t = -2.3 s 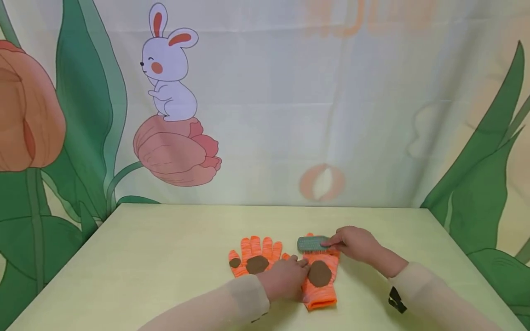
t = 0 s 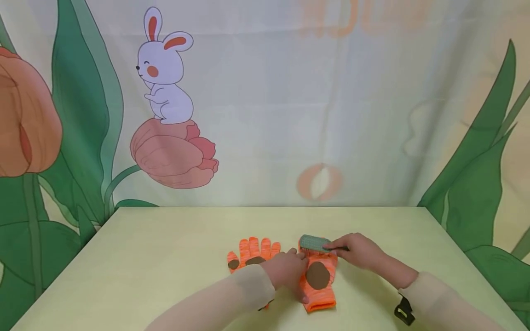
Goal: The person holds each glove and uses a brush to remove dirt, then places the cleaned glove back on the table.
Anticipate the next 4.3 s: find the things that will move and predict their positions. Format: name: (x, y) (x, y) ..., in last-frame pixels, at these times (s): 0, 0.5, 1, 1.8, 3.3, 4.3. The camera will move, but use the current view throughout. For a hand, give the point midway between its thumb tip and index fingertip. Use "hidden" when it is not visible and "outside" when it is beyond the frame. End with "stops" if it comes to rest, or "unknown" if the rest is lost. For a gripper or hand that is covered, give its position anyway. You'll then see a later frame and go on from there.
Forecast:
gray-green cleaning brush: (320, 245) (319, 243) (318, 242) (313, 243) (327, 209) (333, 254)
left hand: (299, 266) (297, 266) (298, 268) (298, 267) (297, 264) (307, 298)

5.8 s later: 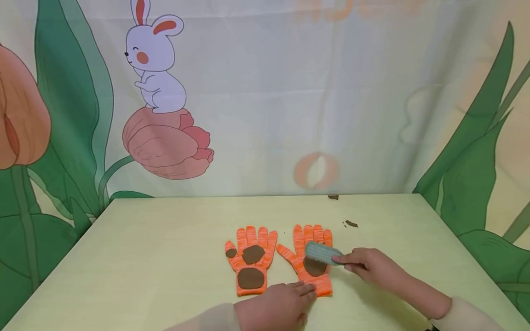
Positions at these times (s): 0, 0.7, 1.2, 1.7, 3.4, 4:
gray-green cleaning brush: (328, 256) (330, 251) (330, 250) (325, 273) stops
right hand: (324, 257) (325, 252) (328, 252) (327, 263) (325, 270) (325, 265)

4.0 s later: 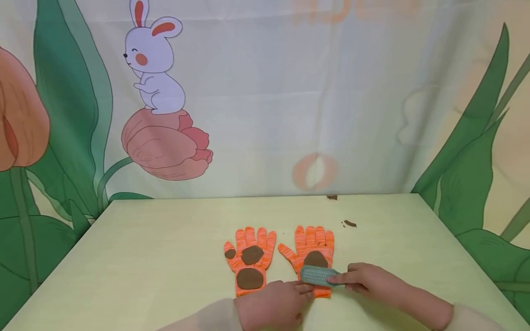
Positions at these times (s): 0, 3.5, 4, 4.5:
gray-green cleaning brush: (323, 277) (320, 270) (334, 250) (348, 231)

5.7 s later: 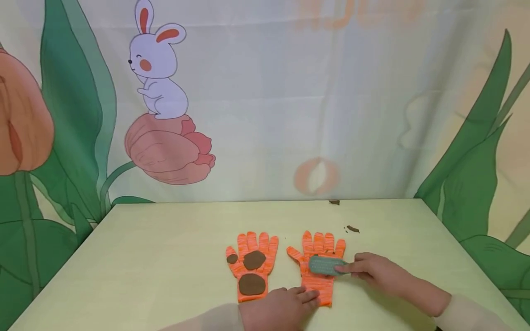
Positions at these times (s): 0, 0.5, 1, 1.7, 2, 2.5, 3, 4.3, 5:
gray-green cleaning brush: (331, 267) (339, 257) (356, 229) (349, 233) (352, 230) (362, 225) (372, 210) (336, 256) (327, 270)
orange knit glove: (318, 268) (318, 267) (319, 267) (323, 257) (324, 253) (316, 238) (323, 212) (313, 277) (312, 278)
right hand: (332, 256) (335, 252) (349, 232) (344, 234) (347, 232) (356, 227) (364, 216) (333, 253) (326, 262)

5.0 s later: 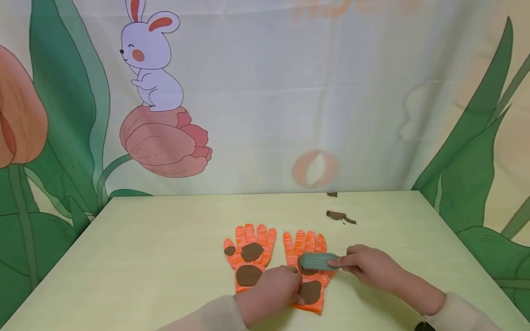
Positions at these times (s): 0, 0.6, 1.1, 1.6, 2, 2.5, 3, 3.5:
gray-green cleaning brush: (323, 262) (325, 258) (319, 268) (316, 272) (316, 270) (315, 267) (315, 266) (317, 250)
left hand: (290, 285) (290, 289) (291, 283) (287, 279) (289, 278) (290, 280) (285, 274) (284, 280)
right hand: (323, 255) (323, 255) (319, 262) (317, 264) (317, 258) (314, 259) (315, 260) (314, 250)

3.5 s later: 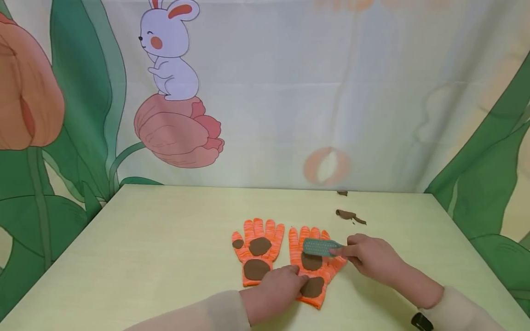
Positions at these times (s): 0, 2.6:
gray-green cleaning brush: (325, 248) (322, 264)

